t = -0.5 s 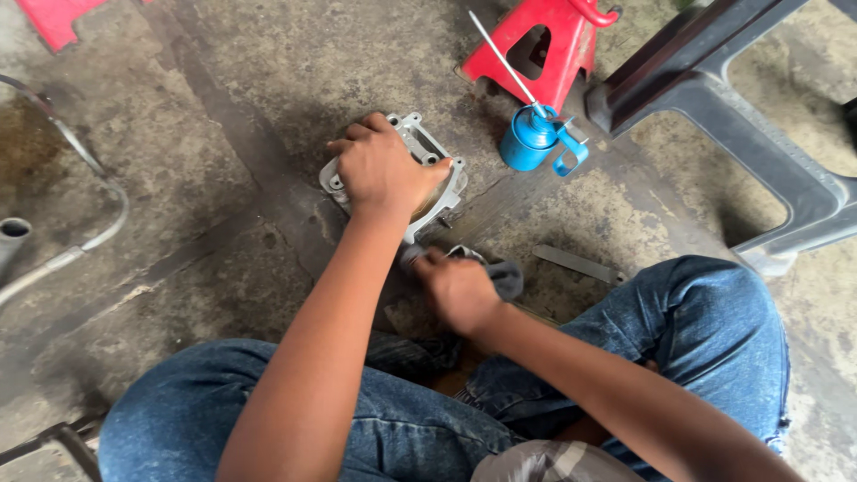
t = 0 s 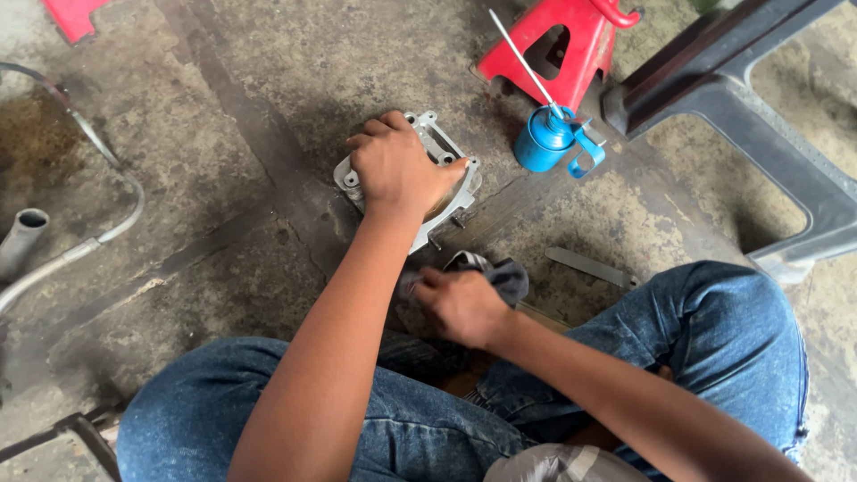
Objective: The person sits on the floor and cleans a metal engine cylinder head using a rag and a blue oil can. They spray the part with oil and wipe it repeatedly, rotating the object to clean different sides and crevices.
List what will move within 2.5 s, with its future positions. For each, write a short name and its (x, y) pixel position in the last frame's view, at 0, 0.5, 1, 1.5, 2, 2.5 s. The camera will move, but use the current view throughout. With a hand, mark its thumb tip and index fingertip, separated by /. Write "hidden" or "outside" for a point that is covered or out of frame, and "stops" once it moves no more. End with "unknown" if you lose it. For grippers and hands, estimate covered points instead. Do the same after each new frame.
dark grey rag with striped edge: (485, 277) (503, 260) (479, 269) (471, 269) (482, 271) (459, 273)
left hand: (463, 166)/(375, 123) (453, 181)/(386, 109) (457, 177)/(392, 109) (450, 175)/(387, 108) (454, 179)/(390, 114) (461, 179)/(396, 117)
right hand: (438, 314)/(424, 291) (510, 211)/(510, 196) (482, 213)/(482, 194) (473, 227)/(478, 215) (476, 214)/(484, 206) (469, 272)/(473, 250)

